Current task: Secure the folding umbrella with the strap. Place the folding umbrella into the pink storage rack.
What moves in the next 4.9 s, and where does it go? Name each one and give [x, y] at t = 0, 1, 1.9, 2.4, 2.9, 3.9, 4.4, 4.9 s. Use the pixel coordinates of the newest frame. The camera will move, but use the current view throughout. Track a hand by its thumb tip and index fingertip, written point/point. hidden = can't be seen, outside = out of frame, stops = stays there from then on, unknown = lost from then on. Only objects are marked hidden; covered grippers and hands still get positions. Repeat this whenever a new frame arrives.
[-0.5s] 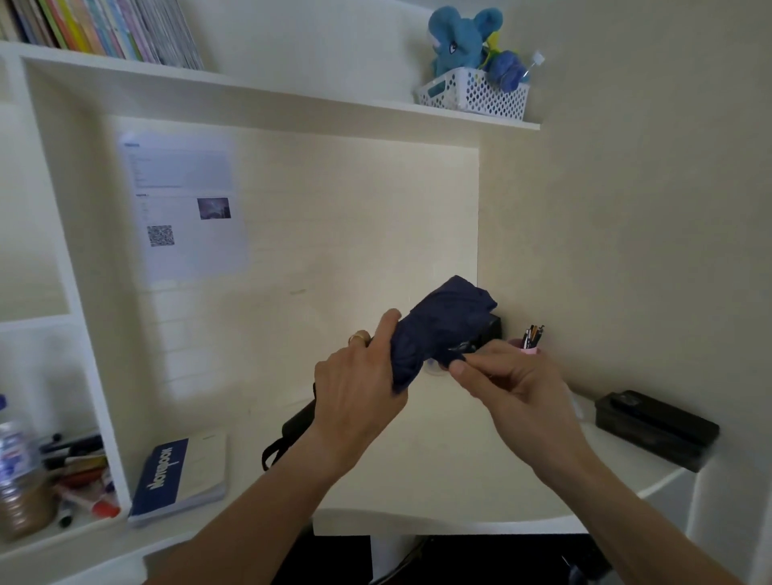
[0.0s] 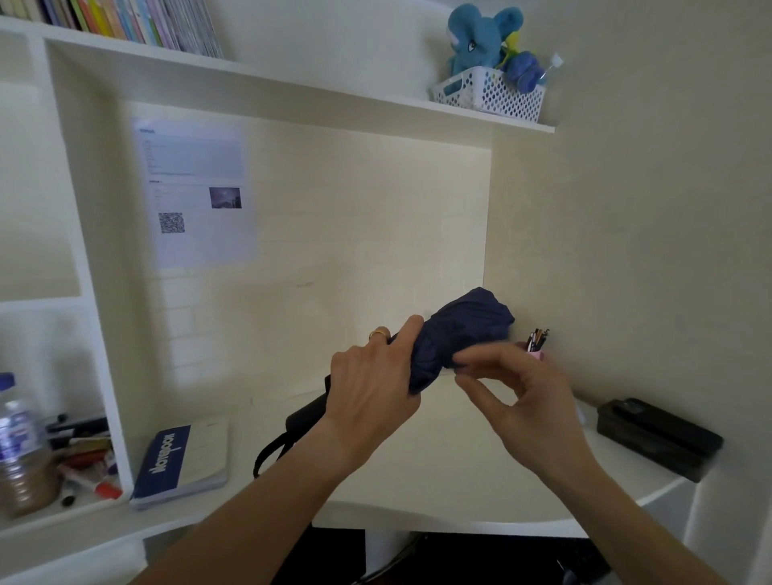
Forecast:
navy folding umbrella: [408, 362] [404, 367] [460, 419] [466, 389] [455, 370] [466, 341] [597, 412] [769, 463]
left hand: [397, 380]/[405, 344] [417, 373]/[415, 339] [505, 370]/[502, 386] [483, 333]/[486, 344] [468, 299]/[454, 312] [449, 306]/[461, 322] [501, 365]/[489, 359] [661, 432]/[641, 401]
right hand: [461, 379]/[460, 359] [465, 363]/[466, 343] [444, 326]/[450, 320] [443, 413]/[441, 393] [440, 425]/[446, 419] [522, 388]/[524, 360] [653, 416]/[641, 404] outside

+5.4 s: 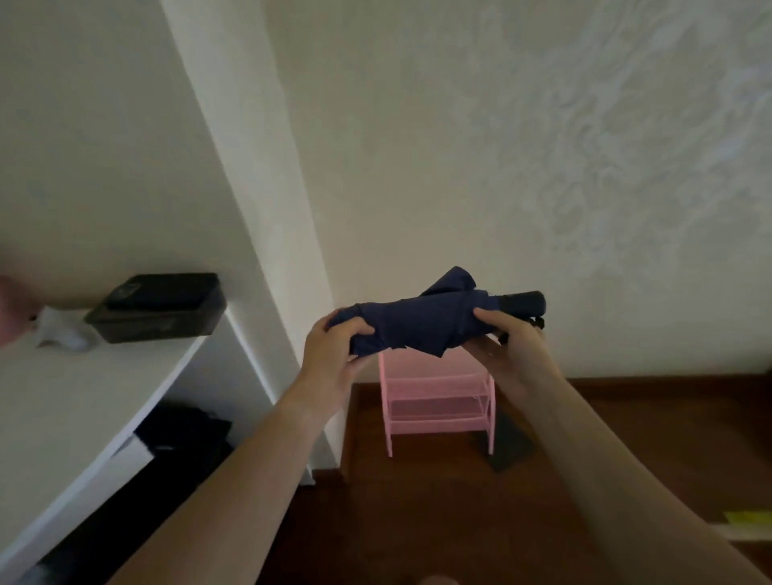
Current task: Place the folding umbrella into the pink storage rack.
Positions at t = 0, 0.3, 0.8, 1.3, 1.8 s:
navy folding umbrella: [434, 320] [452, 362] [439, 360] [436, 368] [437, 376]
left hand: [368, 335]/[370, 321] [413, 372]/[401, 358] [406, 370]/[395, 357] [404, 367]/[405, 353] [413, 376]/[412, 372]
right hand: [475, 316]/[481, 307] [477, 367]/[487, 362] [467, 360]/[477, 361] [462, 362]/[473, 368] [464, 366]/[464, 379]

